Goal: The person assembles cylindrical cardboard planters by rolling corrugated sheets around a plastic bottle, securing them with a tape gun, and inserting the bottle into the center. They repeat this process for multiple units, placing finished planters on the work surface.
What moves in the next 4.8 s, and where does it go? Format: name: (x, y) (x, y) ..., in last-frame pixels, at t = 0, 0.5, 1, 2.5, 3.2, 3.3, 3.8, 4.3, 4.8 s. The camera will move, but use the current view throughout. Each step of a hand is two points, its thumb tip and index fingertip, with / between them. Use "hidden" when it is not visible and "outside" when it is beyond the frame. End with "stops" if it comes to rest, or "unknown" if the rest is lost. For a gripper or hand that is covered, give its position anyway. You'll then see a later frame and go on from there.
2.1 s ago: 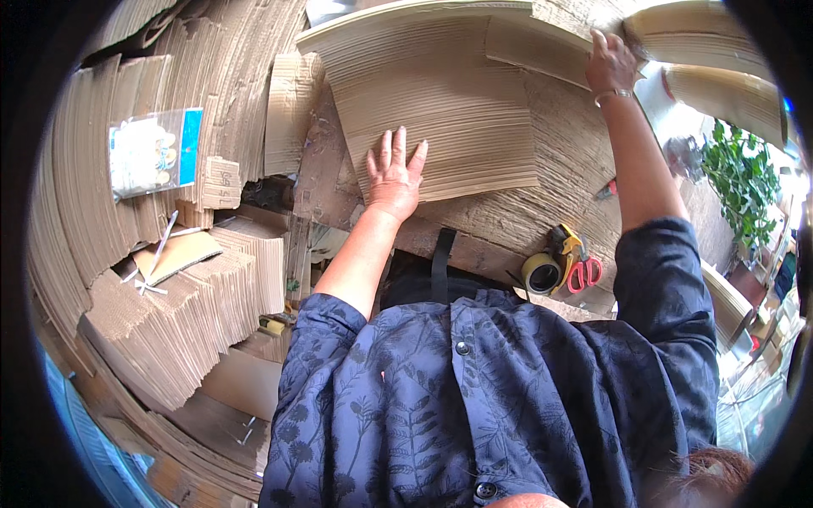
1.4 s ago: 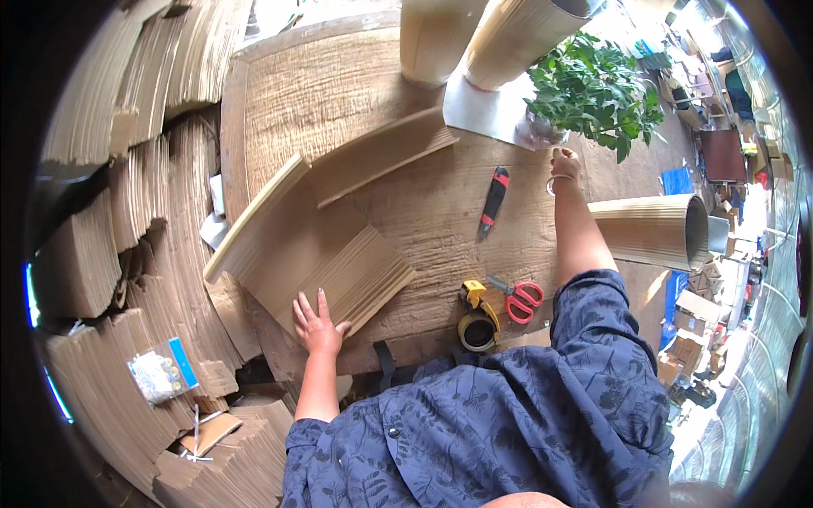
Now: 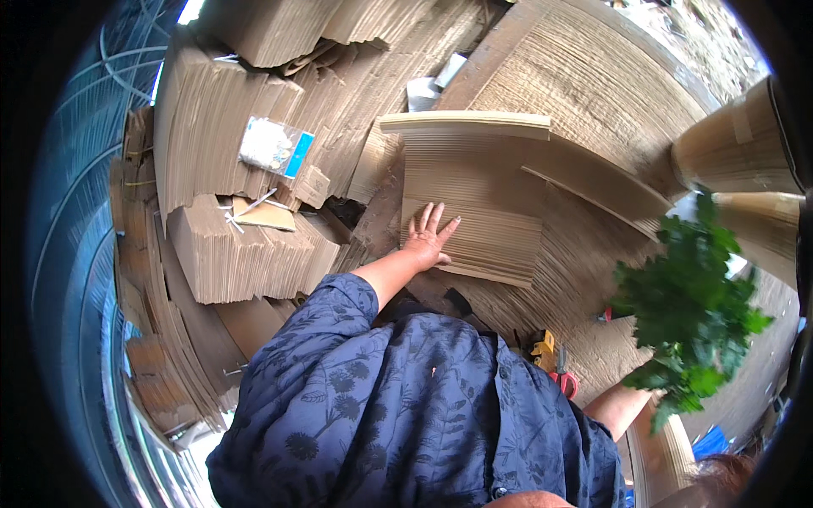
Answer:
leafy green plant in a plastic-wrapped pot: (686, 315) (666, 239) (515, 229) (480, 227) (457, 233) (453, 232) (441, 237) (436, 240) (455, 227)
large corrugated cardboard sheet: (470, 197) (475, 193) (450, 167) (479, 144) (489, 160) stops
left hand: (447, 263)/(458, 219) (455, 262)/(466, 218) (453, 256)/(462, 225) (470, 245)/(472, 211) (446, 241)/(452, 217) (431, 246)/(432, 227) (520, 278)/(525, 272) (530, 267)/(531, 252) (538, 265)/(536, 256)
right hand: (683, 325)/(695, 317) (696, 290)/(708, 287) (598, 275)/(623, 237) (565, 248)/(595, 207) (551, 246)/(580, 205) (549, 246)/(577, 206) (535, 236)/(564, 197) (532, 242)/(562, 204) (541, 229)/(567, 194)

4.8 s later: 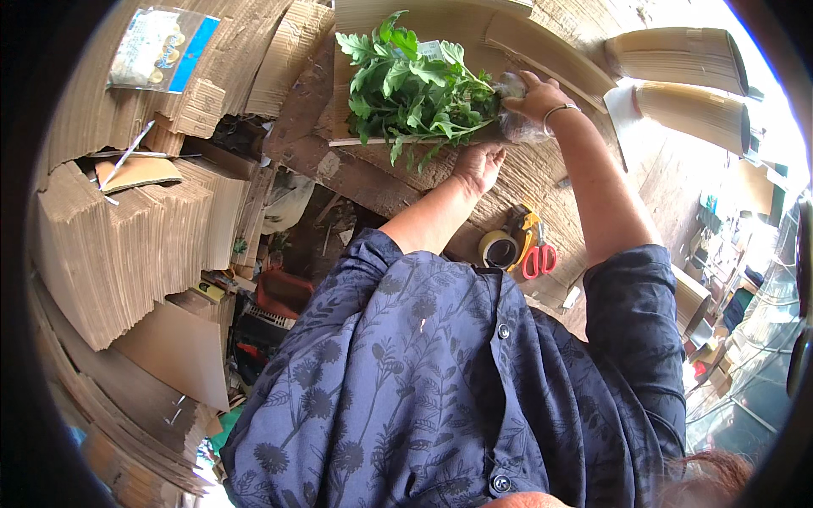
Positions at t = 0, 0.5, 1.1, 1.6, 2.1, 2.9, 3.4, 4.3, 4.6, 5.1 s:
leafy green plant in a plastic-wrapped pot: (438, 97) (409, 128) (410, 122) (406, 110) (404, 111) (413, 122) (411, 119) (385, 85) (387, 93) (413, 108)
large corrugated cardboard sheet: (438, 44) (422, 71) (419, 68) (417, 68) (428, 70) (429, 62) stops
narrow curled cardboard strip: (551, 57) (551, 57) (551, 57) (551, 57) (551, 57) (551, 57) (551, 57) (551, 57) (569, 79) (546, 84)
small white printed label: (429, 51) (429, 51) (429, 51) hidden hidden hidden (420, 48) (537, 130) stops
left hand: (496, 143)/(490, 135) (467, 166)/(466, 161) (457, 147)/(463, 148) (453, 143)/(462, 150) (448, 146)/(461, 153) (400, 69)/(401, 54) (387, 32)/(391, 26) (505, 91)/(505, 85) (581, 96)/(583, 90) (429, 81)/(410, 85)
right hand: (503, 103)/(518, 72) (475, 135)/(497, 107) (481, 168)/(488, 125) (478, 152)/(471, 123) (469, 152)/(465, 121) (472, 152)/(465, 127) (473, 152)/(465, 127) (477, 142)/(469, 112) (465, 148)/(467, 109) (478, 138)/(468, 103)

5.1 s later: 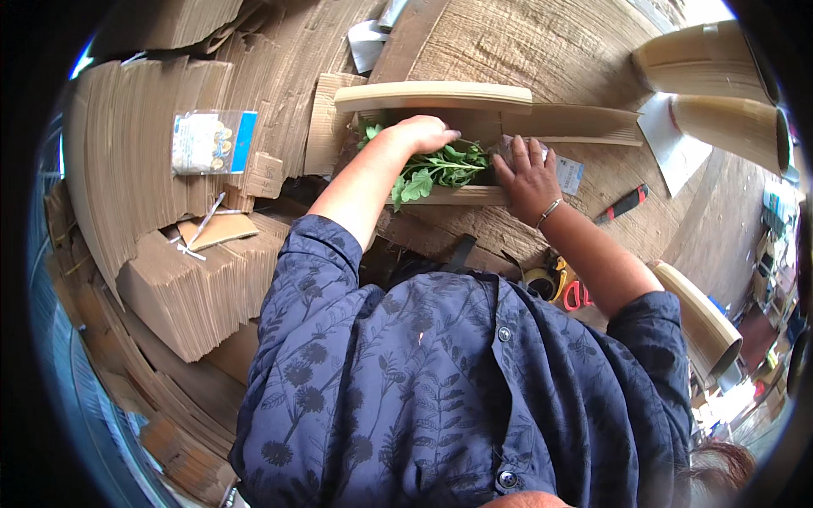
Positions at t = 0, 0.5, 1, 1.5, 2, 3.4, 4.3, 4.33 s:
leafy green plant in a plastic-wrapped pot: (447, 165) (483, 160) (455, 154) (457, 152) (395, 122) (427, 104) (430, 92) (430, 91)
large corrugated cardboard sheet: (438, 133) (438, 133) (438, 133) (428, 142) (427, 148) (431, 137) (437, 124) (437, 121)
narrow curled cardboard strip: (569, 124) (578, 115) (622, 110) stops
left hand: (458, 137)/(445, 138) (516, 113)/(524, 113) (474, 129)/(479, 119) (457, 132)/(438, 123) (480, 131)/(481, 103) (482, 180)/(481, 179) (476, 158)/(477, 156) (476, 157)/(478, 154)
right hand: (509, 188)/(496, 155) (506, 189)/(495, 159) (512, 186)/(495, 148) (523, 196)/(500, 141) (515, 172)/(495, 128) (513, 168)/(493, 114) (507, 158)/(485, 104) (506, 155)/(487, 100)

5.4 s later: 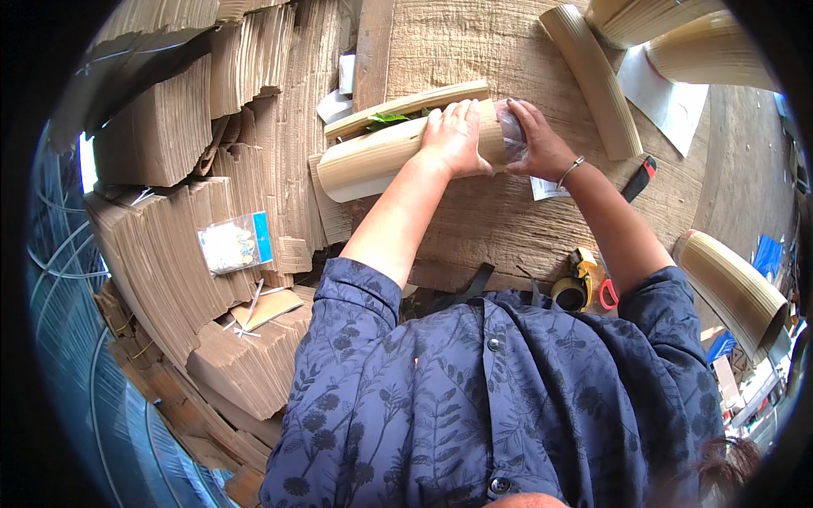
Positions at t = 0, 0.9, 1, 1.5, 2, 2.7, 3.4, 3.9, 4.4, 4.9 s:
leafy green plant in a plastic-wrapped pot: (394, 121) (398, 159) (397, 157) (513, 156) (512, 142) hidden hidden hidden (503, 149) (502, 149)
large corrugated cardboard sheet: (406, 149) (408, 188) (408, 185) (427, 196) (426, 188) (423, 169) (428, 183) stops
left hand: (487, 171)/(471, 99) (500, 195)/(476, 132) (493, 188)/(471, 134) (441, 165)/(442, 166) (433, 156)/(428, 154) (445, 122)/(448, 97) (472, 132)/(474, 128) (473, 167)/(472, 138) (473, 176)/(477, 145) (472, 169)/(472, 134)
right hand: (506, 165)/(511, 97) (503, 192)/(483, 148) (504, 184)/(481, 145) (508, 195)/(489, 170) (510, 190)/(484, 150) (504, 188)/(477, 129) (498, 187)/(473, 143) (496, 191)/(473, 151) (494, 197)/(506, 145) (495, 203)/(488, 155)

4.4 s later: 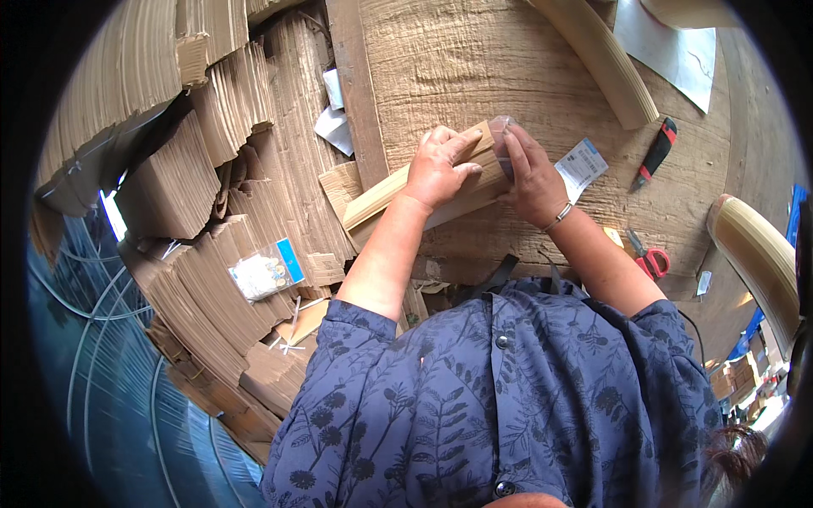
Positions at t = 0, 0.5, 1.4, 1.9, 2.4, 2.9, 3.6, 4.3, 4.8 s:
leafy green plant in a plastic-wrapped pot: (503, 137) (502, 138) (501, 129) (499, 126) (500, 125) (496, 123) (501, 134) (506, 144) (516, 157)
large corrugated cardboard sheet: (426, 188) (426, 186) (428, 183) (427, 184) (432, 179) (426, 179) (418, 185) (431, 193) (442, 205)
left hand: (477, 171)/(475, 138) (475, 165)/(468, 127) (453, 136)/(469, 108) (468, 134)/(472, 107) (472, 119)/(468, 98) (456, 125)/(464, 116) (475, 164)/(469, 126) (479, 171)/(470, 140) (494, 196)/(491, 170)
right hand: (504, 189)/(503, 134) (506, 195)/(486, 149) (505, 190)/(480, 137) (506, 189)/(480, 126) (506, 187)/(480, 126) (505, 189)/(479, 126) (499, 185)/(488, 114) (583, 158)/(612, 117) (651, 238)/(664, 219)

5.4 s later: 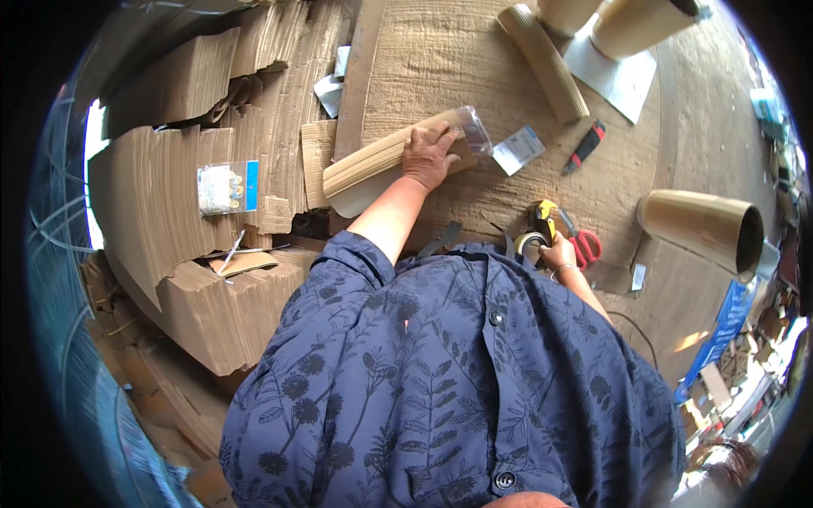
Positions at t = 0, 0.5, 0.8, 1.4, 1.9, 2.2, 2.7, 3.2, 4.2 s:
leafy green plant in a plastic-wrapped pot: (474, 132) hidden hidden hidden (476, 116) (472, 116) (471, 131) (467, 127) (452, 92)
large corrugated cardboard sheet: (396, 163) (400, 163) (401, 163) (396, 162) (395, 158) (392, 153) (395, 155) (404, 153) (374, 127)
yellow tape gun: (539, 232) (458, 133) (438, 126) (435, 119) (453, 157) (465, 155) (497, 200) (490, 172) (475, 119)
left hand: (454, 158)/(453, 133) (466, 155)/(466, 133) (470, 151)/(470, 133) (471, 152)/(470, 135) (458, 151)/(461, 120) (454, 147)/(460, 109) (458, 164)/(451, 102) (453, 155)/(448, 98) (437, 127)/(432, 70)
right hand: (538, 247)/(546, 232) (498, 142)/(504, 110) (480, 132)/(486, 100) (472, 131)/(483, 98) (483, 188)/(496, 148) (477, 187)/(491, 150) (485, 248)/(499, 203) (481, 210)/(484, 176) (468, 176)/(476, 136)

